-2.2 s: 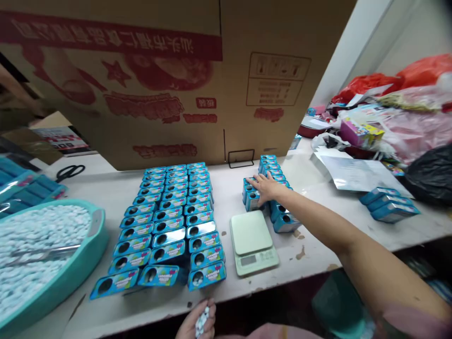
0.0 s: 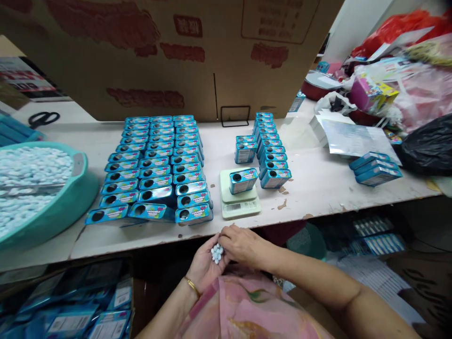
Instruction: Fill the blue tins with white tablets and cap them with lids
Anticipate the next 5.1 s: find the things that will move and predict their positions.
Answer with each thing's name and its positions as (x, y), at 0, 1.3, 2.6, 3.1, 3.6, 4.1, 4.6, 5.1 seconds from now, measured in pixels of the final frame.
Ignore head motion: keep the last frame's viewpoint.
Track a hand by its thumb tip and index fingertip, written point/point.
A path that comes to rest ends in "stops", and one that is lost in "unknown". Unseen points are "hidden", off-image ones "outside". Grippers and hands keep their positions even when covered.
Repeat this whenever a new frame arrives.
blue tin: (244, 181) (244, 181) (244, 181) (244, 181) (244, 181) (244, 181) (215, 146) (206, 127)
handful of white tablets: (217, 252) (217, 251) (223, 237) (222, 249) (226, 255) (228, 253) (204, 254) (189, 255)
left hand: (222, 235)/(227, 233) (220, 226)/(232, 221) (223, 223)/(232, 219) (225, 230)/(233, 229) (231, 235)/(240, 236) (231, 239)/(239, 235) (208, 242)/(214, 236) (194, 243)/(199, 238)
right hand: (227, 251)/(223, 246) (225, 252)/(214, 241) (243, 181)/(238, 182) (230, 247)/(223, 242) (235, 257)/(228, 254) (257, 190)/(253, 173) (222, 145)/(215, 134) (223, 124)/(217, 117)

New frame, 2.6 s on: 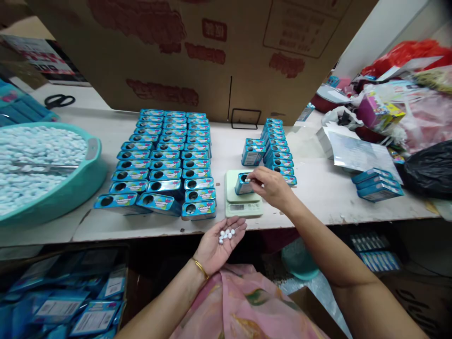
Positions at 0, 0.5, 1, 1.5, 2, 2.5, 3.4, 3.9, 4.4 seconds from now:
blue tin: (245, 184) (245, 184) (245, 184) (245, 184) (227, 146) (218, 127) stops
blue tin: (254, 155) (254, 155) (254, 155) (254, 155) (254, 155) (254, 155) (245, 175) (253, 185) (251, 185)
handful of white tablets: (227, 235) (224, 247) (229, 253) (230, 251) (205, 251) (190, 250) (206, 263) (234, 236) (222, 249)
left hand: (228, 222)/(236, 219) (228, 229)/(237, 228) (235, 234)/(243, 236) (234, 238)/(241, 235) (210, 239)/(216, 234) (196, 238)/(201, 234) (214, 249)/(219, 242) (238, 222)/(239, 225) (227, 236)/(231, 236)
right hand: (252, 183)/(247, 183) (233, 245)/(227, 240) (237, 257)/(230, 253) (264, 193)/(262, 175) (234, 146)/(229, 134) (235, 125)/(229, 118) (250, 172)/(248, 175) (258, 184)/(254, 194) unknown

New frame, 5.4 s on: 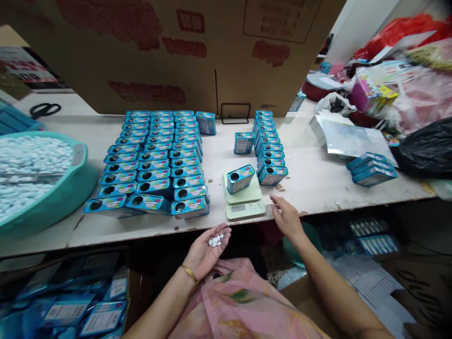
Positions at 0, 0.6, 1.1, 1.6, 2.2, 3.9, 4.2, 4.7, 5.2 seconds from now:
blue tin: (240, 179) (240, 179) (240, 179) (240, 179) (240, 179) hidden (208, 130) stops
blue tin: (244, 143) (244, 143) (244, 143) (244, 143) (244, 143) (244, 143) (241, 142) (239, 181) (242, 182)
handful of white tablets: (215, 240) (218, 238) (223, 237) (219, 237) (212, 228) (180, 252) (184, 254) (196, 251) hidden
left hand: (218, 229)/(224, 225) (220, 227)/(227, 224) (224, 223)/(230, 221) (220, 221)/(231, 219) (213, 213)/(225, 208) (185, 245)/(188, 235) (190, 245)/(193, 237) (199, 238)/(205, 234) (199, 234)/(213, 225)
right hand: (272, 207)/(267, 197) (263, 215)/(257, 207) (231, 238)/(223, 234) (230, 238)/(220, 235) (234, 181)/(229, 180) unknown

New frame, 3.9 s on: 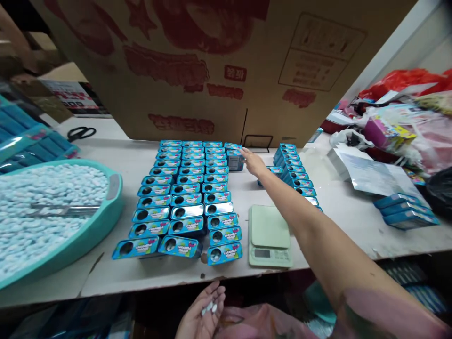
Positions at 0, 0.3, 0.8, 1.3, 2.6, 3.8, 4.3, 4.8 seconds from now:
blue tin: (273, 172) (268, 175) (277, 222) stops
handful of white tablets: (209, 308) (215, 312) (235, 314) hidden hidden hidden hidden hidden
left hand: (215, 298)/(215, 282) (222, 300)/(223, 287) (238, 295)/(243, 288) (238, 290)/(250, 275) (250, 249)/(265, 241) unknown

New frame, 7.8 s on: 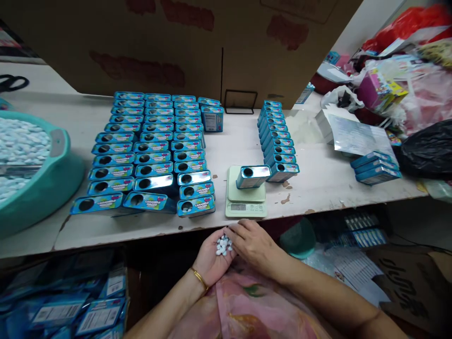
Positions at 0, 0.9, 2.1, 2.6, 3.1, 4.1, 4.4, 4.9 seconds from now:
blue tin: (253, 177) (253, 177) (253, 177) (253, 177) (253, 177) (212, 122) stops
blue tin: (283, 172) (283, 172) (283, 172) (283, 172) (283, 172) (283, 172) (281, 172) (266, 180)
handful of white tablets: (224, 245) (230, 237) (233, 249) (233, 250) (236, 253) (211, 244) (220, 248) (228, 255)
left hand: (228, 229)/(232, 227) (231, 225)/(240, 220) (238, 236)/(243, 235) (237, 237)/(242, 236) (241, 242)/(246, 237) (216, 232)/(222, 228) (227, 237)/(231, 231) (233, 246)/(238, 237)
right hand: (236, 245)/(225, 234) (256, 199)/(248, 196) (253, 229)/(243, 228) (249, 233)/(239, 227) (247, 249)/(237, 241) (223, 121)/(215, 113) (285, 165)/(282, 161) (277, 183)/(270, 181)

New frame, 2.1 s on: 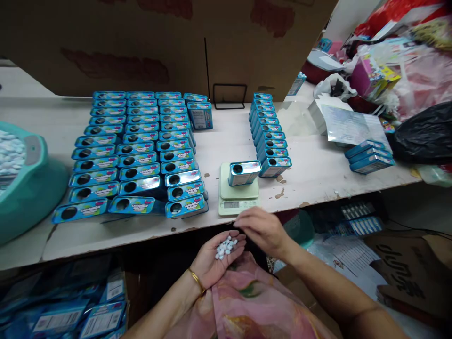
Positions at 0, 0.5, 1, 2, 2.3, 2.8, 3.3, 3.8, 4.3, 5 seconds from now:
blue tin: (244, 173) (244, 173) (244, 173) (198, 119) (201, 121) stops
blue tin: (275, 167) (275, 167) (275, 167) (275, 167) (273, 166) (258, 176) (245, 180) stops
handful of white tablets: (226, 248) (226, 249) (229, 251) (204, 244) (213, 248) (221, 254) (224, 255) (228, 250) (228, 226) (216, 204)
left hand: (230, 234)/(236, 233) (230, 236)/(234, 234) (234, 240)/(239, 235) (208, 231)/(216, 227) (220, 236)/(225, 230) (226, 244)/(231, 235) (229, 240)/(232, 237) (232, 238)/(236, 234) (229, 215)/(236, 204) (216, 190)/(225, 178)
right hand: (243, 227)/(233, 226) (239, 231)/(229, 225) (240, 247)/(230, 239) (210, 117)/(201, 110) (274, 159)/(272, 155) (267, 179)/(260, 176) (236, 252)/(225, 241) (235, 248)/(227, 242) (241, 218)/(235, 219) (246, 173)/(237, 172)

